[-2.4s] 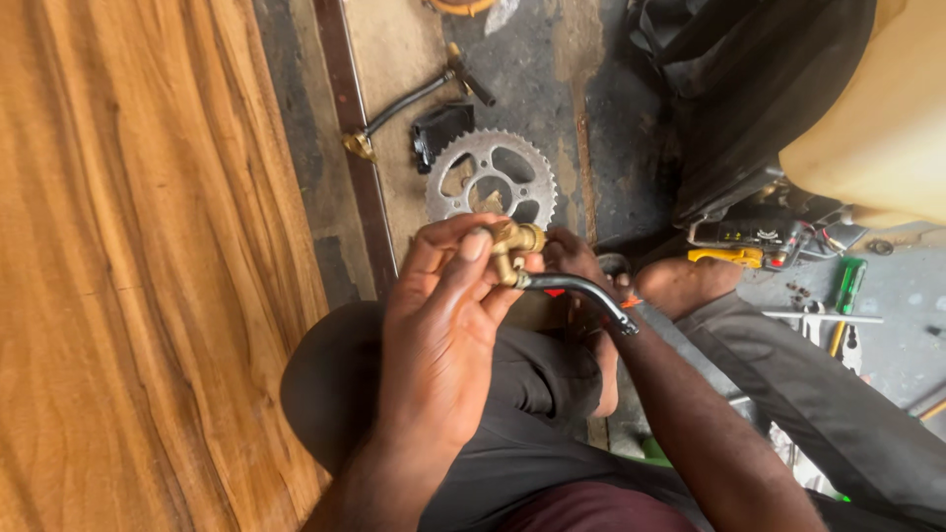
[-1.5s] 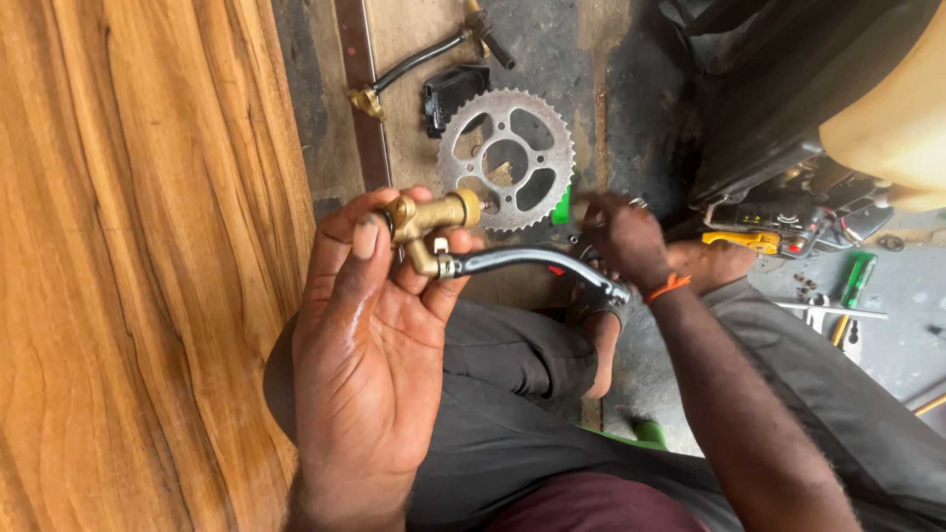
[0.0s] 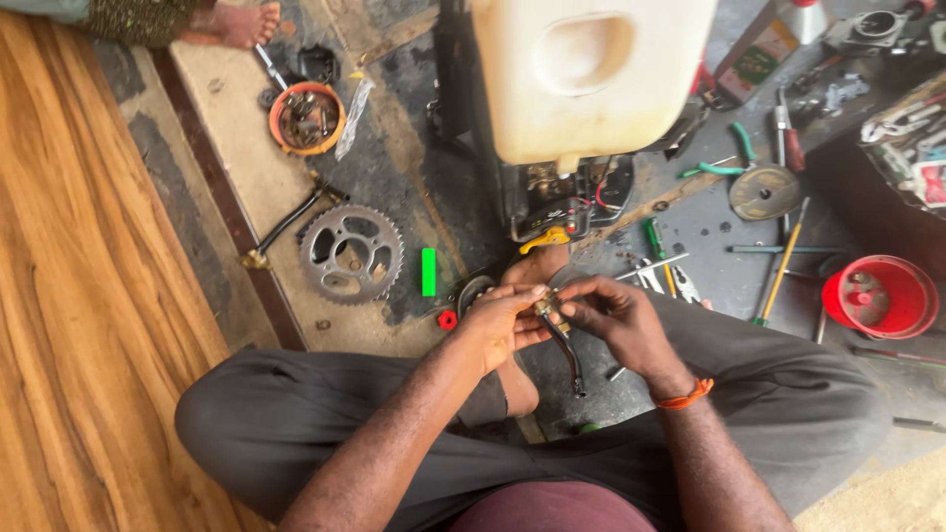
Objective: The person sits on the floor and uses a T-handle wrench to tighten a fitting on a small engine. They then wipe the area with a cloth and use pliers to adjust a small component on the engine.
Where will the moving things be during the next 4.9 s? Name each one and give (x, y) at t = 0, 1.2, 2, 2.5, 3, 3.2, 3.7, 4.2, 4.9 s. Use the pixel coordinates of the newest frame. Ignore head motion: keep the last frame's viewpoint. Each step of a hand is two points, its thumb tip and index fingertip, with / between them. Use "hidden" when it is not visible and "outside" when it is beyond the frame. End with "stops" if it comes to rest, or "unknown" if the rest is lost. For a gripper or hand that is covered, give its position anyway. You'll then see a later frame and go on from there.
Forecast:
brass valve with curved black hose: (557, 328) (557, 240) (555, 193) (556, 182) (551, 188) (549, 191) (544, 197) (546, 197) (566, 190)
left hand: (539, 289)/(541, 292) (531, 222)/(543, 209) (545, 180)/(540, 180) (558, 176)/(546, 184) (552, 183)/(544, 192) (550, 179)/(546, 190) (526, 204)/(526, 187) (526, 209)/(524, 186) (539, 193)/(536, 182)
right hand: (569, 312)/(563, 297) (553, 220)/(552, 206) (556, 192)/(551, 189) (554, 178)/(546, 184) (558, 184)/(548, 194) (560, 183)/(551, 187) (556, 181)/(546, 177) (555, 176)/(546, 182) (568, 178)/(561, 183)

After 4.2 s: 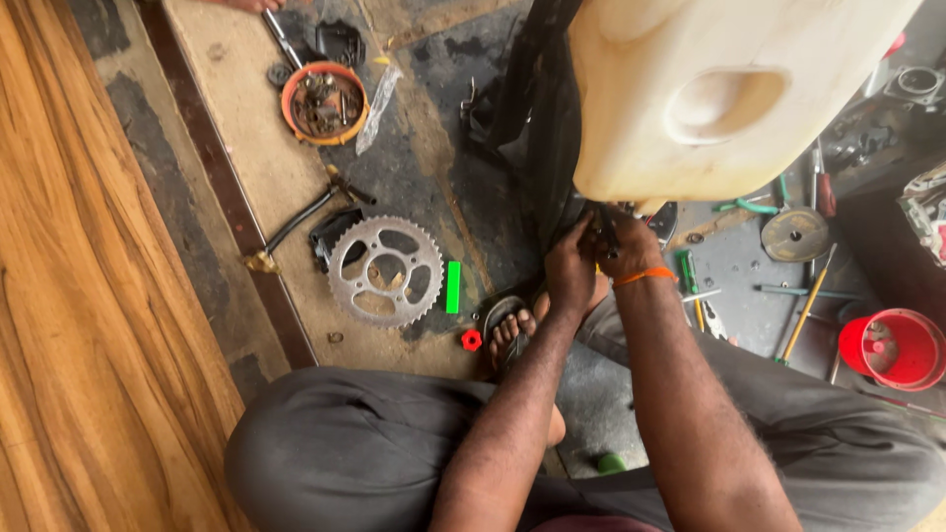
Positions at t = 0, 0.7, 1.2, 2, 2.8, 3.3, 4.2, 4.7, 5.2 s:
brass valve with curved black hose: (605, 225) (619, 216) stops
left hand: (591, 238)/(589, 214) (601, 220)/(594, 208) (601, 220)/(601, 211) (596, 218)/(596, 212) (596, 220)/(597, 213) (597, 218)/(598, 213) (593, 218)/(596, 214) stops
right hand: (608, 201)/(599, 206) (613, 202)/(605, 206) (613, 212)/(609, 211) (606, 201)/(605, 205) (613, 221)/(607, 214) (612, 215)/(608, 217) (598, 223)/(605, 228) (598, 245)/(614, 245) (600, 234)/(604, 236)

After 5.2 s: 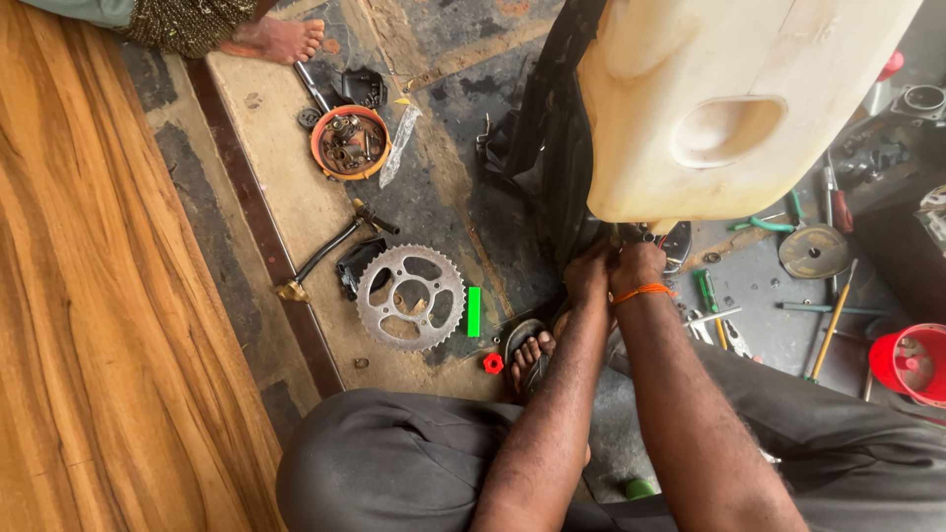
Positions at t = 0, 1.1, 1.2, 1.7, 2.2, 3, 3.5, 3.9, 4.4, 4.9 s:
brass valve with curved black hose: (633, 233) (628, 235) (632, 236) (657, 259) (657, 259) (631, 252) (609, 243) stops
left hand: (610, 247)/(613, 239) (611, 244)/(612, 242) (611, 246)/(613, 245) (654, 334)/(648, 336) (633, 325)/(636, 328) (600, 238)/(610, 255) (578, 235)/(592, 240) (562, 248)/(577, 240) (577, 229)/(587, 234) (580, 227)/(588, 232)
right hand: (619, 255)/(622, 258) (720, 337)/(702, 330) (722, 338)/(703, 329) (685, 354)/(689, 342) (680, 366)/(685, 339) (688, 368)/(686, 343) (688, 370)/(682, 345) (684, 374)/(678, 350) stops

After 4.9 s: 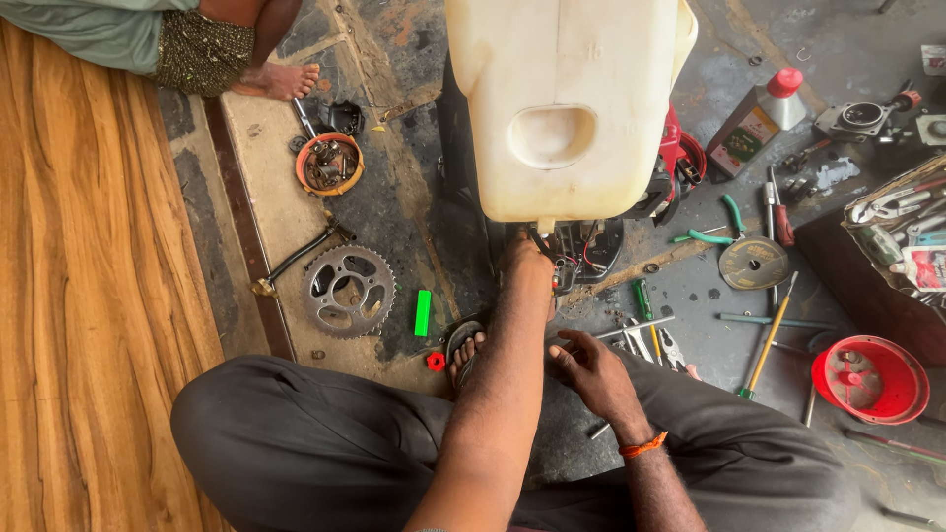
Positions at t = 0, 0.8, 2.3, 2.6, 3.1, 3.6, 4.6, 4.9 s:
left hand: (520, 229)/(530, 235) (516, 228)/(529, 233) (513, 224)/(528, 231) (512, 222)/(529, 227) (509, 211)/(528, 217) (510, 220)/(525, 234) (386, 353)/(453, 335) (341, 399)/(429, 374)
right hand: (552, 350)/(562, 333) (552, 351)/(562, 334) (552, 353)/(561, 337) (553, 352)/(563, 336) (663, 388)/(701, 364) (805, 484)/(779, 458) (718, 464)/(724, 449) (735, 473)/(741, 451)

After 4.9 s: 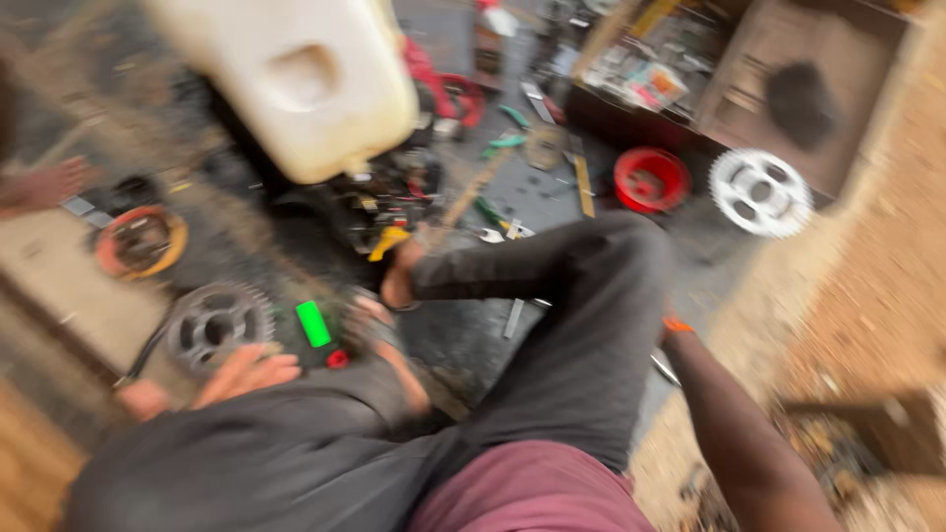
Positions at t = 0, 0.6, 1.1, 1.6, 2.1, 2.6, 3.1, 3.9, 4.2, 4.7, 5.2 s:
steel T-handle wrench: hidden (694, 210) (611, 195) (412, 202) (419, 252) (399, 242) (397, 234) (415, 245) (422, 245) (395, 240) (402, 247)
engine sprayer with white plastic tank: (300, 81) (300, 81) (275, 90) (172, 81) stops
left hand: (200, 343)/(290, 303) (145, 201)/(133, 170) (261, 49)/(196, 95) (309, 166)/(290, 177) (386, 211)/(402, 211) (372, 205)/(384, 197) (389, 208)/(416, 212) (403, 222)/(418, 239) (401, 216)/(416, 233) (396, 219)/(411, 235) (394, 221)/(410, 235)
right hand: (612, 296)/(608, 279) (699, 208)/(687, 207) (617, 150)/(623, 149) (454, 174)/(440, 165) (432, 274)/(427, 258) (407, 279)/(404, 254) (409, 262)/(412, 255) (452, 297)/(445, 283) (452, 294)/(449, 295) (422, 315)/(441, 279) (428, 289)/(448, 282)

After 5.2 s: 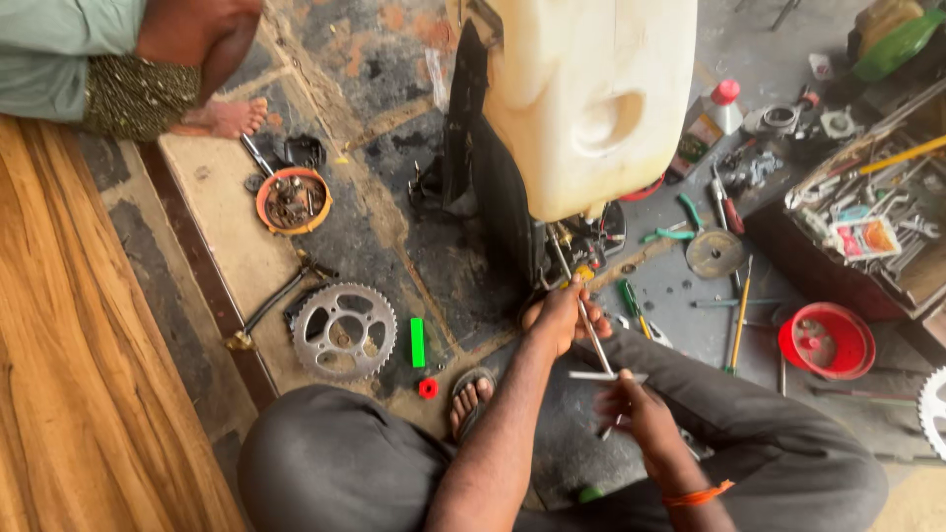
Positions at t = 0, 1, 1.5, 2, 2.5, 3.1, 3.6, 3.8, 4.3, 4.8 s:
steel T-handle wrench: (584, 310) (584, 294) (581, 317) (626, 301) (616, 293) (606, 291) (602, 290) (616, 298) (617, 298) (626, 318)
left hand: (575, 275)/(586, 296) (579, 272)/(592, 293) (575, 280)/(590, 303) (617, 271)/(639, 291) (607, 268)/(631, 285) (592, 267)/(614, 279) (596, 275)/(617, 285) (613, 281)/(625, 298) (619, 279)/(627, 297) (620, 293)/(630, 309)
right hand: (617, 376)/(627, 371) (598, 371)/(616, 327) (610, 380)/(599, 348) (651, 349)/(653, 335) (642, 349)/(643, 332) (630, 330)/(619, 334) (639, 324)/(630, 327) (670, 326)/(624, 335) (664, 394)/(642, 358) (681, 395)/(670, 382)

